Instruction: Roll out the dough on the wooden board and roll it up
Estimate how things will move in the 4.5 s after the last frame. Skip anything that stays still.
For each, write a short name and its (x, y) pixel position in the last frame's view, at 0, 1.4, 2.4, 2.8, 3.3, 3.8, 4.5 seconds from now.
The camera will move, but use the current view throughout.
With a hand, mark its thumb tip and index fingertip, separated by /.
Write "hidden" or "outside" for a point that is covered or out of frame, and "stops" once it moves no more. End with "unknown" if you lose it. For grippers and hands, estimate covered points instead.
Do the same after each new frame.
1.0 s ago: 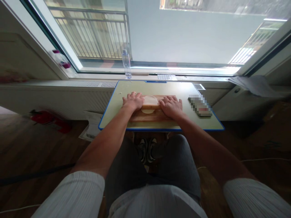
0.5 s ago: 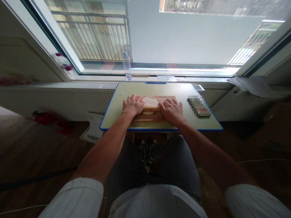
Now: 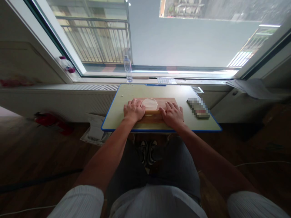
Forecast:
wooden rolling pin: (153, 112) (153, 110) (152, 102) (152, 103) (152, 104) (152, 106) (153, 109)
left hand: (143, 105)/(142, 102) (144, 101)/(143, 98) (144, 89)/(141, 89) (146, 92)/(142, 91) (145, 89)/(142, 90) (145, 93)/(142, 94) (145, 99)/(143, 97)
right hand: (161, 107)/(165, 103) (160, 104)/(163, 103) (156, 92)/(161, 91) (155, 93)/(159, 93) (156, 94)/(160, 93) (156, 97)/(161, 96) (159, 102)/(164, 100)

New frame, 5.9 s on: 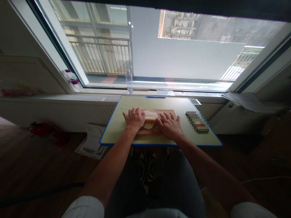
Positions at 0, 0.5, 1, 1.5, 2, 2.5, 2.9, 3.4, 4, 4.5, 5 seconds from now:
wooden rolling pin: (153, 121) (151, 117) (151, 114) (151, 113) (151, 113) (151, 114) (151, 115) (151, 116) (152, 117) (153, 120) (153, 121)
left hand: (144, 113)/(142, 112) (145, 107)/(143, 107) (144, 101)/(142, 103) (144, 97)/(141, 99) (144, 100)/(142, 102) (145, 101)/(142, 103) (145, 103)/(142, 105) (144, 106)/(142, 107) (144, 109)/(143, 109) (144, 113)/(143, 111) (144, 117)/(142, 113)
right hand: (157, 120)/(160, 114) (154, 111)/(156, 109) (153, 107)/(153, 106) (152, 102)/(155, 103) (152, 103)/(157, 104) (151, 105)/(157, 105) (151, 106)/(157, 106) (151, 110)/(157, 110) (152, 112)/(158, 113) (154, 116)/(160, 111) (154, 123)/(162, 114)

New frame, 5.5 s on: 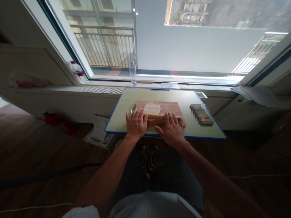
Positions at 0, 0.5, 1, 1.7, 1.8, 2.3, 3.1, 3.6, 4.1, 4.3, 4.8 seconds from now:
wooden rolling pin: (157, 117) (157, 120) (157, 117) (157, 113) (156, 113) (156, 111) (156, 108) (156, 108) (156, 109) stops
left hand: (146, 116)/(144, 109) (146, 121)/(144, 112) (146, 113)/(146, 108) (145, 105)/(146, 101) (145, 104)/(146, 100) (149, 101)/(147, 99) (149, 94)/(147, 94) (149, 96)/(146, 96) (150, 98)/(146, 99) (150, 99)/(147, 100) (150, 101)/(147, 101)
right hand: (156, 125)/(166, 113) (157, 131)/(167, 118) (156, 123)/(166, 113) (160, 108)/(164, 105) (161, 106)/(164, 103) (159, 103)/(162, 101) (158, 94)/(164, 94) (158, 97)/(164, 97) (157, 100)/(163, 99) (157, 101)/(162, 100) (158, 104)/(164, 100)

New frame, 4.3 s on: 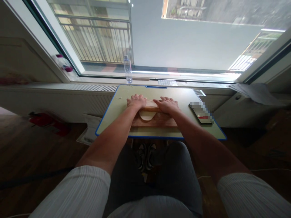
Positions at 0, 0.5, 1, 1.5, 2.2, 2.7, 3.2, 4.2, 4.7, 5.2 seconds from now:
wooden rolling pin: (152, 109) (152, 111) (153, 113) (153, 116) (154, 120) (153, 117) (153, 113) (153, 107) stops
left hand: (146, 98)/(143, 98) (145, 99)/(143, 99) (144, 104)/(143, 101) (145, 110)/(143, 104) (145, 117)/(141, 107) (144, 112)/(142, 104) (145, 105)/(144, 101) (148, 93)/(146, 93) (147, 87)/(144, 88) (148, 89)/(145, 90)
right hand: (154, 100)/(159, 98) (155, 103)/(161, 98) (159, 107)/(162, 101) (160, 112)/(162, 108) (161, 118)/(165, 110) (161, 113)/(164, 108) (160, 107)/(162, 104) (159, 97)/(162, 96) (159, 90)/(162, 92) (158, 91)/(162, 93)

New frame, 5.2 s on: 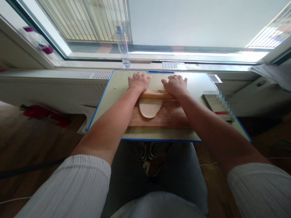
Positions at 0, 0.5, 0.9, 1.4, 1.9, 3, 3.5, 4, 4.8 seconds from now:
wooden rolling pin: (156, 96) (156, 98) (156, 101) (157, 107) (158, 112) (154, 93) (154, 93) (154, 94) (154, 97)
left hand: (150, 76)/(146, 77) (151, 82)/(145, 82) (153, 86)/(146, 83) (150, 96)/(146, 89) (148, 106)/(147, 96) (142, 85)/(141, 86) (147, 87)/(144, 81) (145, 84)/(144, 80) (144, 88)/(143, 87)
right hand: (162, 78)/(167, 80) (161, 86)/(165, 84) (161, 91)/(166, 87) (163, 99)/(168, 92) (163, 108)/(169, 98) (160, 83)/(162, 86) (159, 86)/(160, 84) unknown

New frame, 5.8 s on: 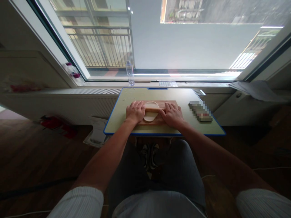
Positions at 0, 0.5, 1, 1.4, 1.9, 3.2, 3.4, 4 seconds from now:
wooden rolling pin: (153, 110) (154, 111) (154, 110) (154, 111) (153, 112) (154, 116) (154, 117) (155, 121)
left hand: (144, 106)/(144, 102) (146, 101)/(143, 97) (147, 100)/(143, 98) (147, 101)/(144, 100) (146, 102)/(144, 100) (144, 109)/(143, 105) (143, 110)/(142, 106) (142, 116)/(140, 109)
right hand: (159, 109)/(164, 103) (159, 101)/(162, 101) (158, 101)/(161, 100) (159, 103)/(162, 100) (159, 105)/(162, 99) (161, 111)/(164, 108) (161, 113)/(165, 108) (162, 122)/(168, 112)

